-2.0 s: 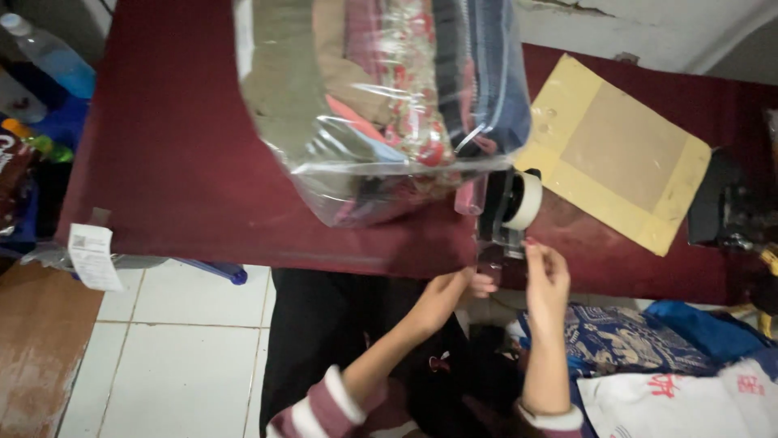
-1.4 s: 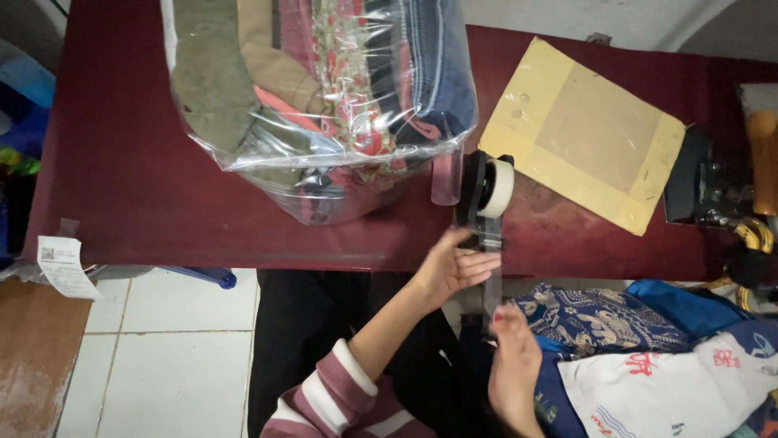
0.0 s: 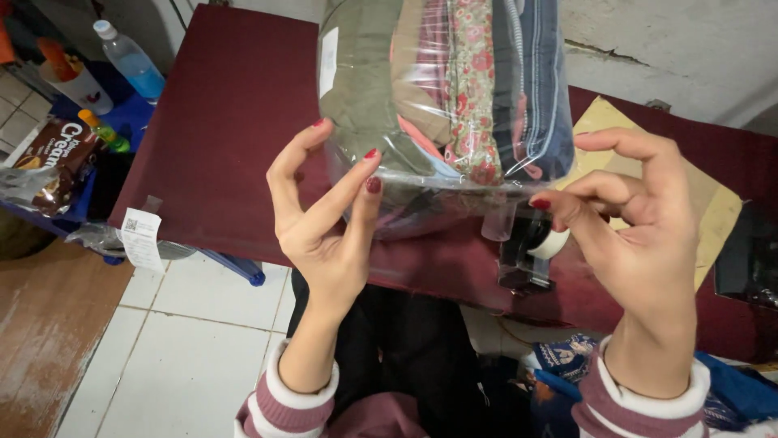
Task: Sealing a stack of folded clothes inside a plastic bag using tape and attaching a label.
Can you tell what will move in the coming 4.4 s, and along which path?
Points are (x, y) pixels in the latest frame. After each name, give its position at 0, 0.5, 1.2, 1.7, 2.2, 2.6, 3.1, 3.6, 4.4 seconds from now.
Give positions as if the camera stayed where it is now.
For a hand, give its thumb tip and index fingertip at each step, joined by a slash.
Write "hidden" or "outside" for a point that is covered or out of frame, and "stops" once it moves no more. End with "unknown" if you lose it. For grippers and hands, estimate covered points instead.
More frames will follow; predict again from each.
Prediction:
clear plastic bag of folded clothes: (444, 107) (444, 107) (427, 72) (431, 84) (375, 144) (390, 138) (366, 107) (364, 106) (370, 115)
left hand: (377, 182)/(370, 156) (380, 180)/(358, 147) (439, 174)/(418, 106) (506, 224)/(502, 198) (220, 163)/(181, 116) (299, 249)/(235, 148) (220, 183)/(230, 125) (386, 293)/(388, 270) (388, 287)/(388, 259)
right hand: (561, 192)/(595, 147) (545, 178)/(590, 133) (483, 147)/(499, 61) outside (557, 159)/(558, 138) (485, 200)/(469, 178) (465, 211)/(476, 183) (406, 288)/(447, 252) (414, 262)/(432, 243)

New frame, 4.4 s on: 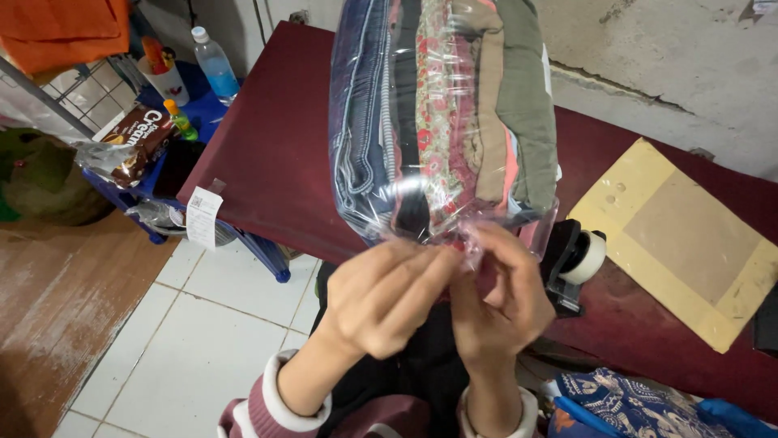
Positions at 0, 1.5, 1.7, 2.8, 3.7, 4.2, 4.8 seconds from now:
clear plastic bag of folded clothes: (444, 122) (434, 101) (444, 85) (456, 95) (448, 107) (445, 55) (440, 95)
left hand: (443, 270)/(450, 242) (439, 219)/(438, 143) (449, 189)/(455, 123) outside (452, 233)/(455, 184) (440, 161)/(442, 123) (414, 223)/(427, 147)
right hand: (461, 256)/(481, 241) (453, 192)/(458, 132) (470, 155)/(474, 110) outside (502, 234)/(487, 174) (474, 153)/(485, 112) (563, 214)/(531, 125)

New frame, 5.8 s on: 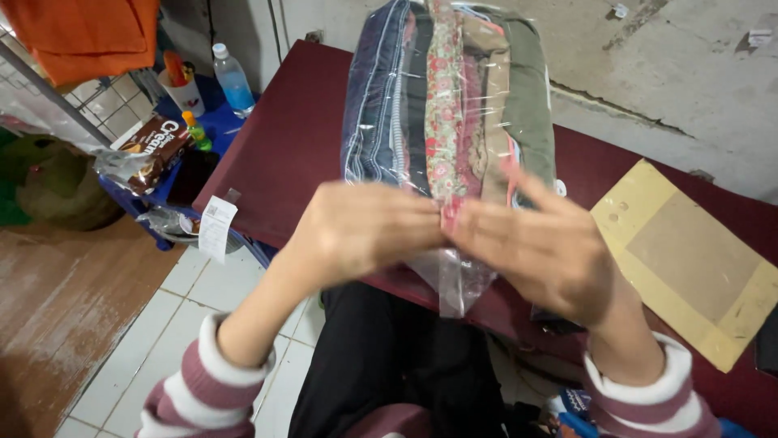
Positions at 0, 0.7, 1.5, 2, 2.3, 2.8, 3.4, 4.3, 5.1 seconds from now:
left hand: (428, 243)/(442, 231) (389, 209)/(441, 194) (417, 239)/(422, 231) (415, 236)/(436, 212) (413, 229)/(436, 203) (407, 229)/(429, 216) (428, 218)/(446, 192) (432, 220)/(443, 214) (394, 220)/(392, 214)
right hand: (481, 243)/(457, 225) (501, 217)/(483, 206) (490, 223)/(475, 221) (468, 229)/(474, 207) (479, 221)/(477, 208) (488, 225)/(485, 221) (468, 218)/(485, 195) (490, 213)/(491, 208) (512, 219)/(511, 221)

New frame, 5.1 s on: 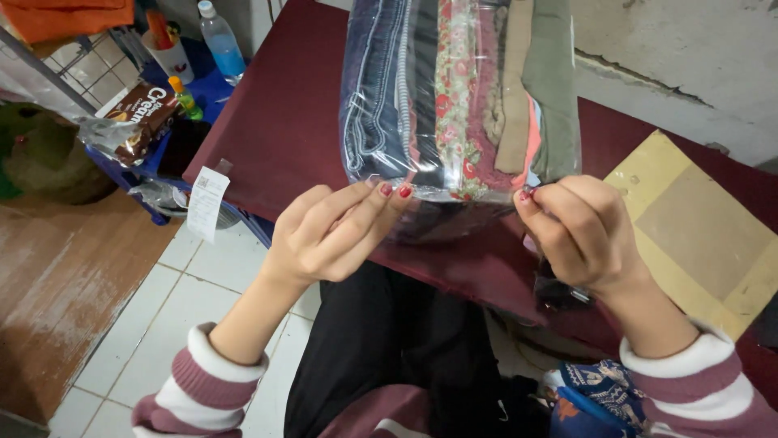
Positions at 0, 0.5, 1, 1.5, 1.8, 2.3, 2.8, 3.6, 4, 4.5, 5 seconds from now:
clear plastic bag of folded clothes: (459, 107) (458, 113) (467, 114) (457, 113) (460, 119) (454, 135) (463, 122) (467, 128) (465, 130) (452, 137) (452, 137)
left hand: (396, 198)/(393, 191) (470, 252)/(454, 199) (466, 239)/(453, 195) (478, 234)/(450, 182) (477, 234)/(454, 184) (476, 232)/(453, 182) (474, 225)/(458, 180) (455, 236)/(429, 207) (484, 242)/(457, 184) (555, 299)/(561, 320) (544, 261)/(577, 312)
right hand: (526, 197)/(526, 200) (523, 210)/(527, 213) (436, 276)/(469, 212) (557, 288)/(614, 287) (570, 300)/(591, 294) (594, 317)/(595, 319) (521, 308)/(516, 308) (467, 212)/(470, 248) (541, 271)/(548, 269) (598, 294)/(598, 295) (588, 380)/(595, 364)

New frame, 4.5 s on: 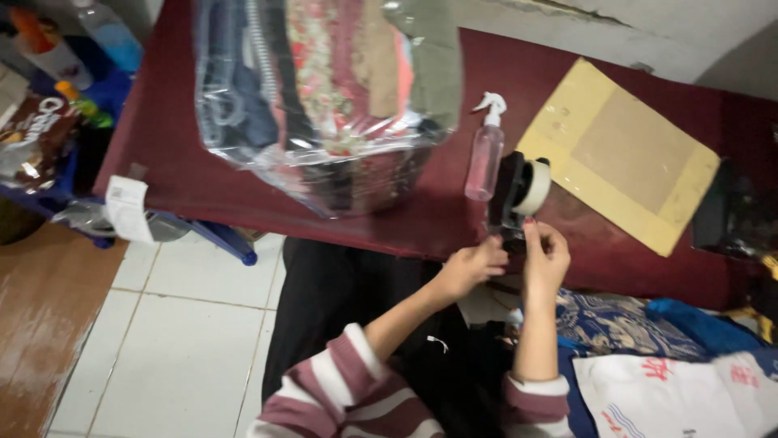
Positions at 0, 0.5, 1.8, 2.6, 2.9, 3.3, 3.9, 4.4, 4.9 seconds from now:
clear plastic bag of folded clothes: (326, 91) (326, 91) (326, 91) (311, 40) (322, 39) (327, 45) (435, 98) (360, 70) (312, 62)
strip of clear tape: hidden (522, 279) (340, 204) (336, 152) (355, 160) hidden hidden hidden hidden
left hand: (492, 240)/(503, 258) (476, 206)/(516, 248) (228, 217)/(223, 180) (243, 155)/(227, 125) (237, 162)/(220, 132) (208, 149)/(208, 136) (428, 253)/(350, 231) (342, 128)/(221, 49) (230, 115)/(231, 84)
right hand: (532, 226)/(533, 227) (529, 308)/(535, 292) (476, 166)/(503, 132) (442, 125)/(464, 60) (471, 92)/(479, 48) outside (513, 157)/(504, 144) (509, 80)/(472, 51) (473, 85)/(424, 80)

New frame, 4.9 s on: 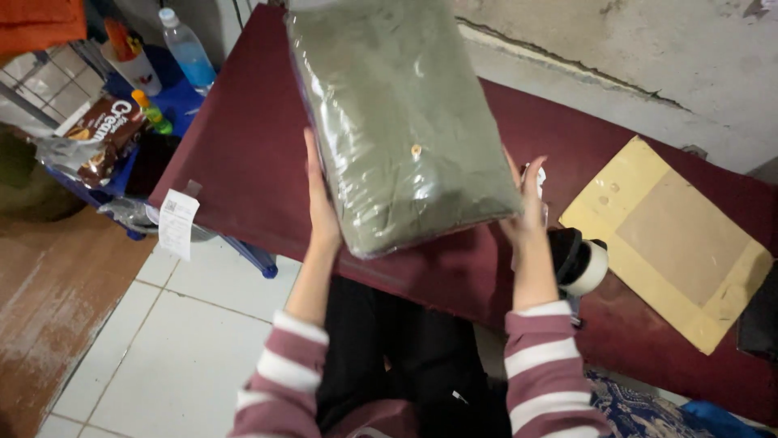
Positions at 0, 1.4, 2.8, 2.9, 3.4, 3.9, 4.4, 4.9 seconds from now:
clear plastic bag of folded clothes: (395, 122) (410, 149) stops
white paper label: (176, 224) (319, 190) (439, 268) (438, 272) (429, 249) stops
left hand: (310, 161)/(312, 129) (315, 177)/(306, 172) (428, 223)/(426, 204) (425, 225)/(431, 209) (391, 283)/(384, 264) (406, 265)/(401, 259) stops
right hand: (546, 157)/(495, 142) (522, 262)/(517, 254) (449, 262)/(450, 260) (447, 259)/(448, 257) (443, 255)/(446, 253) (511, 265)/(516, 262) (576, 296)/(578, 302) (585, 325)/(585, 324)

